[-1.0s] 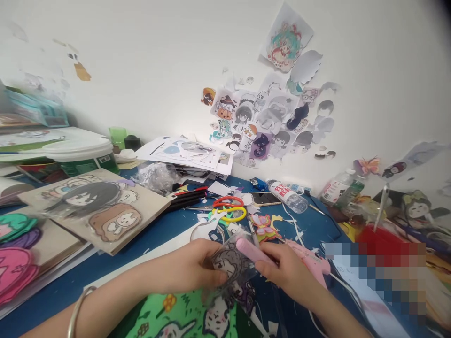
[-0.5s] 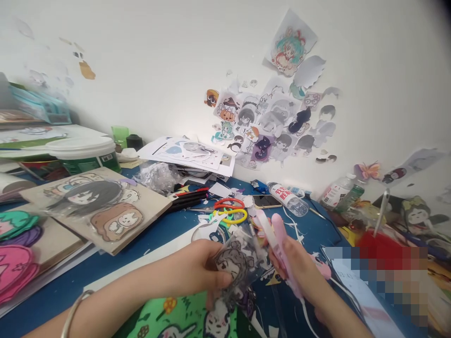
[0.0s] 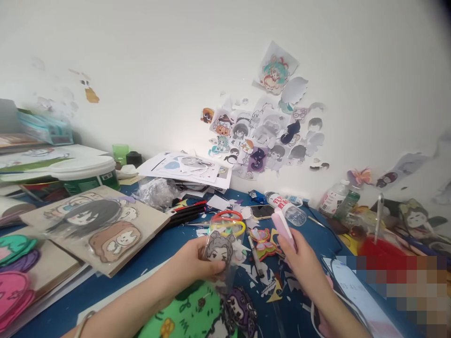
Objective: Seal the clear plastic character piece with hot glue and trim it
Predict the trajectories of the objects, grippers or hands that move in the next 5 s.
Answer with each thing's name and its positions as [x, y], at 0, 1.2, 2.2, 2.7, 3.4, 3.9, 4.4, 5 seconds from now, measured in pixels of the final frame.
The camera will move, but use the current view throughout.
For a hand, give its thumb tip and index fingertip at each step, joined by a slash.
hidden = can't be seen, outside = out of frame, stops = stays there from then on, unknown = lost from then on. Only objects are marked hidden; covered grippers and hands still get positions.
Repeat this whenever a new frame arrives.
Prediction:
clear plastic character piece: [219, 252] [195, 225] [194, 211] [186, 194] [198, 203] [196, 203] [196, 206] [201, 211]
pink mini heat-sealing iron: [289, 239] [289, 256] stops
scissors with red and yellow handles: [223, 223] [219, 222] [250, 237] [227, 257] [234, 251] stops
left hand: [232, 263]/[229, 252] [194, 215]/[199, 214] [188, 213]/[184, 210] [178, 207]/[173, 202] [188, 215]/[184, 214] [190, 214]/[182, 208] [191, 215]/[187, 210] [195, 218]/[193, 216]
right hand: [279, 236]/[282, 232] [220, 223]/[221, 216] [238, 234]/[241, 235] [224, 252]/[220, 239] [228, 242]/[224, 233] [223, 256]/[222, 253] unknown

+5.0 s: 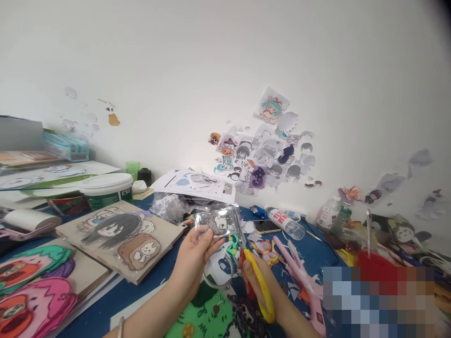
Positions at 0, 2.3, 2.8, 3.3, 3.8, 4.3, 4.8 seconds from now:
clear plastic character piece: [217, 223] [228, 228] [229, 236] [234, 245] [215, 229] [207, 223] [210, 227]
scissors with red and yellow handles: [248, 258] [255, 261] [254, 261] [253, 260] [253, 260] [242, 270] [242, 272]
left hand: [212, 229]/[211, 227] [222, 235]/[221, 234] [225, 241]/[226, 243] [229, 234]/[224, 240] [226, 228]/[220, 221] [217, 220]/[210, 214] [219, 225]/[211, 217]
right hand: [236, 257]/[234, 255] [250, 255]/[245, 282] unknown

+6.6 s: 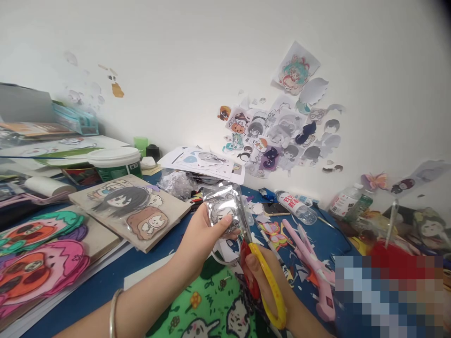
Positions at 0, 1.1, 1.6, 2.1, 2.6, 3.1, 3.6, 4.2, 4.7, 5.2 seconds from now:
clear plastic character piece: [225, 212] [233, 220] [232, 220] [235, 222] [247, 236] [240, 220] [219, 196] [224, 202] [223, 204] [227, 207]
scissors with red and yellow handles: [253, 252] [257, 252] [257, 252] [257, 247] [286, 229] [276, 235] [254, 243] [259, 244] stops
left hand: [236, 212]/[228, 203] [246, 222]/[236, 214] [248, 227]/[238, 218] [248, 230]/[241, 221] [250, 237]/[248, 234] [243, 217]/[241, 213] [223, 196]/[219, 196] [230, 204]/[224, 203] [231, 206]/[224, 206] [233, 212]/[230, 213]
right hand: [241, 251]/[243, 270] [243, 244]/[239, 233] [248, 244]/[245, 233] [246, 241]/[244, 234] [266, 224]/[274, 229] [254, 232]/[260, 234] [241, 237]/[237, 234] [244, 243]/[246, 252] [247, 242]/[260, 262] [247, 242]/[261, 258]

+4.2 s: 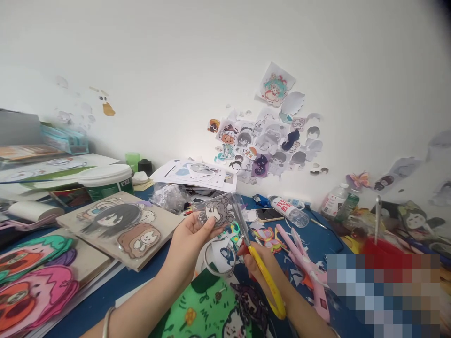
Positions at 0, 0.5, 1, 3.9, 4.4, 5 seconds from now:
clear plastic character piece: [214, 213] [214, 215] [218, 218] [230, 226] [229, 228] [231, 231]
left hand: [219, 214]/[215, 213] [221, 216]/[215, 217] [224, 222]/[221, 223] [235, 228]/[231, 226] [232, 229]/[230, 226] [234, 232]/[234, 229]
right hand: [236, 252]/[240, 261] [239, 251]/[253, 270] [239, 250]/[254, 265] unknown

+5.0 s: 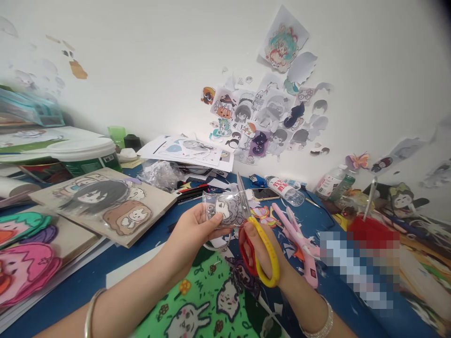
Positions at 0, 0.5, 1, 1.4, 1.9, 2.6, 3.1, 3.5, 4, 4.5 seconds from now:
clear plastic character piece: [225, 208] [216, 202] [219, 198] [221, 205] [225, 207] [229, 212] [228, 211] [229, 210] [239, 203] [237, 205]
pink mini heat-sealing iron: [290, 228] [290, 228] [288, 221] [288, 208] [253, 225] [253, 222] [250, 223] [251, 222] [264, 217] [265, 217]
scissors with red and yellow handles: [252, 227] [237, 247] [234, 252] stops
left hand: [228, 210]/[228, 207] [210, 194]/[213, 201] [222, 208]/[206, 208] [224, 208]/[220, 200] [227, 209]/[214, 212] [230, 212]/[223, 213] [230, 213]/[223, 213] [231, 213]/[230, 213] [238, 224]/[233, 225] [231, 224]/[228, 237]
right hand: [245, 219]/[244, 244] [235, 248]/[239, 238] [278, 216]/[290, 218] [282, 209]/[285, 210] [247, 214]/[244, 224] [247, 215]/[242, 222] [246, 215]/[243, 228] [247, 213]/[246, 227] [255, 206]/[253, 220] [254, 207]/[252, 222]

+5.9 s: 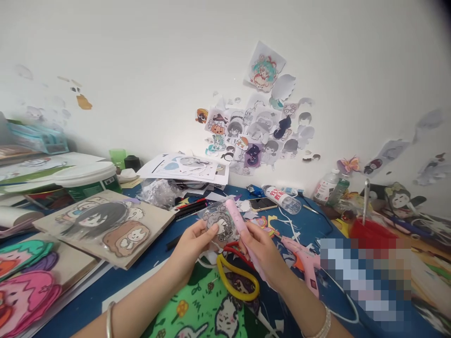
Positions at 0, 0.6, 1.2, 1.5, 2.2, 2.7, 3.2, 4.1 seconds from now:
clear plastic character piece: [220, 225] [223, 229] [222, 228] [222, 228] [221, 228] [220, 229] [229, 221] [229, 220]
left hand: [223, 223]/[220, 230] [214, 219]/[207, 197] [219, 228]/[215, 221] [218, 221]/[216, 218] [218, 222]/[216, 219] [220, 220]/[217, 217] [228, 228]/[227, 223] [227, 231]/[224, 241]
right hand: [240, 228]/[237, 239] [243, 235]/[242, 234] [244, 233]/[242, 218] [251, 228]/[242, 221] [242, 230]/[239, 239] [241, 230]/[237, 241] [248, 223]/[247, 229] [249, 222]/[257, 231]

